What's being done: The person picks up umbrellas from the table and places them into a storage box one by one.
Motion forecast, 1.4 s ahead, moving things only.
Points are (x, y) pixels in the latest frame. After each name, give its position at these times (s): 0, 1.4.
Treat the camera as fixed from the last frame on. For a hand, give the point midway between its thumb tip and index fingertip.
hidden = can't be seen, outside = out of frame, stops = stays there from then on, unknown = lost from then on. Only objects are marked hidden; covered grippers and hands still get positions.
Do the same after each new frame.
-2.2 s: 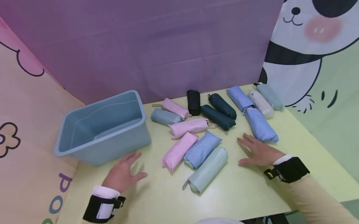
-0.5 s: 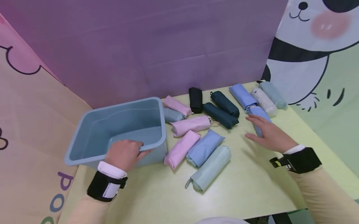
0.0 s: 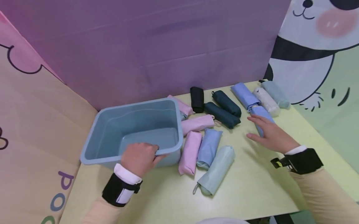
blue plastic storage box: (135, 135) (142, 136)
mint green folded umbrella: (217, 170) (223, 173)
left hand: (161, 157) (101, 130)
right hand: (248, 127) (197, 97)

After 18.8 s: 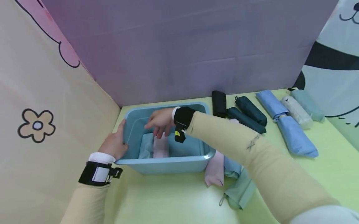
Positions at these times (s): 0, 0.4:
right hand: (148, 128) (156, 107)

